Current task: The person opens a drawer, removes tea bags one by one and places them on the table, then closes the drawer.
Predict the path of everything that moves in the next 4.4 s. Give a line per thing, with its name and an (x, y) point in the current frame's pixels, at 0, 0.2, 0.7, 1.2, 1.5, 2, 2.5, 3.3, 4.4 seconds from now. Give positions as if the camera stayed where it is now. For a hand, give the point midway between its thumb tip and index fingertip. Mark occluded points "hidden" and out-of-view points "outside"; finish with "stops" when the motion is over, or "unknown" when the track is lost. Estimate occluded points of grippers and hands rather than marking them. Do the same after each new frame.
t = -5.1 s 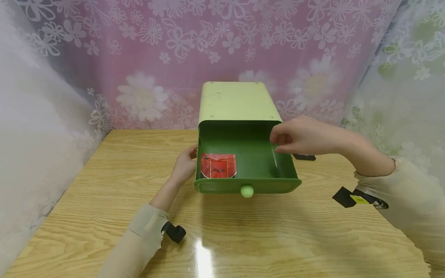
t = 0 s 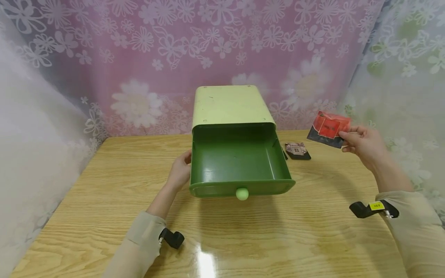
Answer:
red and black tea bag: (329, 130) (331, 134) (328, 147) (330, 150) (329, 152) (324, 153) (323, 152) (318, 151) (318, 151)
right hand: (344, 133) (344, 139) (339, 145) (344, 150) (344, 152) (338, 156) (339, 158) (340, 158) (320, 152)

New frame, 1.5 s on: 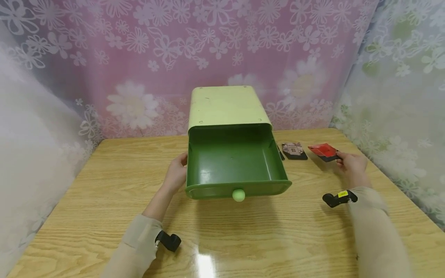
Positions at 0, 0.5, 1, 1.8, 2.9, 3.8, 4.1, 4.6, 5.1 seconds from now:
red and black tea bag: (325, 152) (320, 153) (318, 152) (313, 152) stops
right hand: (340, 152) (335, 155) (336, 157) (337, 157) (316, 152) (299, 164) (284, 185) (248, 203) (240, 198)

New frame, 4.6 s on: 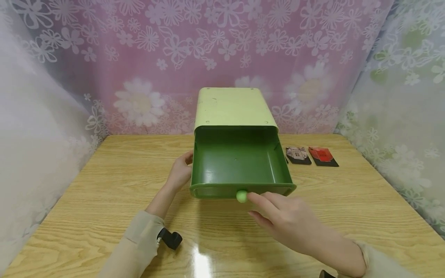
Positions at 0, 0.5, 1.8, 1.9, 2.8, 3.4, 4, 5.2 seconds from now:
green drawer with round knob: (240, 165) (241, 166) (241, 160) (241, 159) (241, 154) (240, 151) (240, 148) (238, 140)
right hand: (254, 205) (246, 199) (246, 183) (245, 181) (244, 170) (243, 163) (241, 156) (240, 147)

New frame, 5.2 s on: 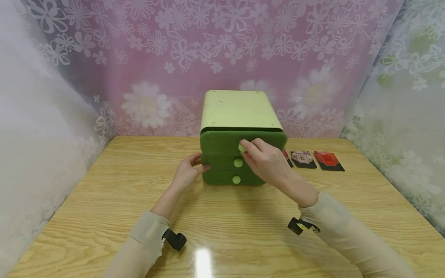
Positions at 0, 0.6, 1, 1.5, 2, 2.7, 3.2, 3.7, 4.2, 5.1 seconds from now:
green drawer with round knob: (238, 161) (238, 161) (238, 161) (238, 161) (238, 160) (237, 161) (237, 165) (238, 168) (238, 169) (239, 172)
right hand: (246, 149) (244, 145) (244, 144) (246, 146) (241, 166) (240, 166) (240, 171) (241, 179) (242, 182) (242, 184)

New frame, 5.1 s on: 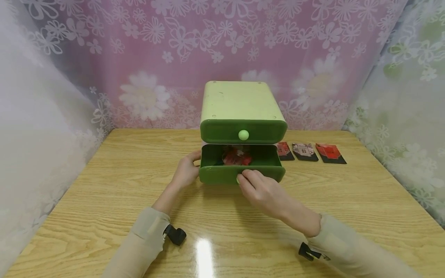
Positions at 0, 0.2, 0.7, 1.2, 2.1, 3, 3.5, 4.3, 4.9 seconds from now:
red and black tea bag: (236, 160) (236, 160) (236, 160) (236, 160) (236, 160) (236, 160) (236, 160) (236, 160) (234, 183)
green drawer with round knob: (241, 168) (242, 169) (243, 175) (244, 179) stops
right hand: (244, 180) (244, 182) (245, 194) (246, 202) (246, 210) (265, 184) (260, 165) (242, 166) (238, 170)

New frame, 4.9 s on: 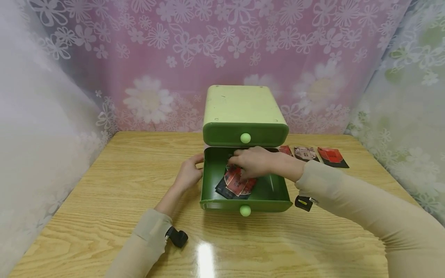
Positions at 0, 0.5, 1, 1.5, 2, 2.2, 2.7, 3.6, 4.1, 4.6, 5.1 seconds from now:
red and black tea bag: (236, 184) (237, 184) (239, 185) (235, 184) (243, 170) (252, 167) (297, 149) (307, 175) (297, 179) stops
right hand: (239, 173) (242, 175) (243, 177) (245, 179) (254, 160) (264, 154) (308, 138) (307, 169) (293, 166) (285, 168) (282, 169)

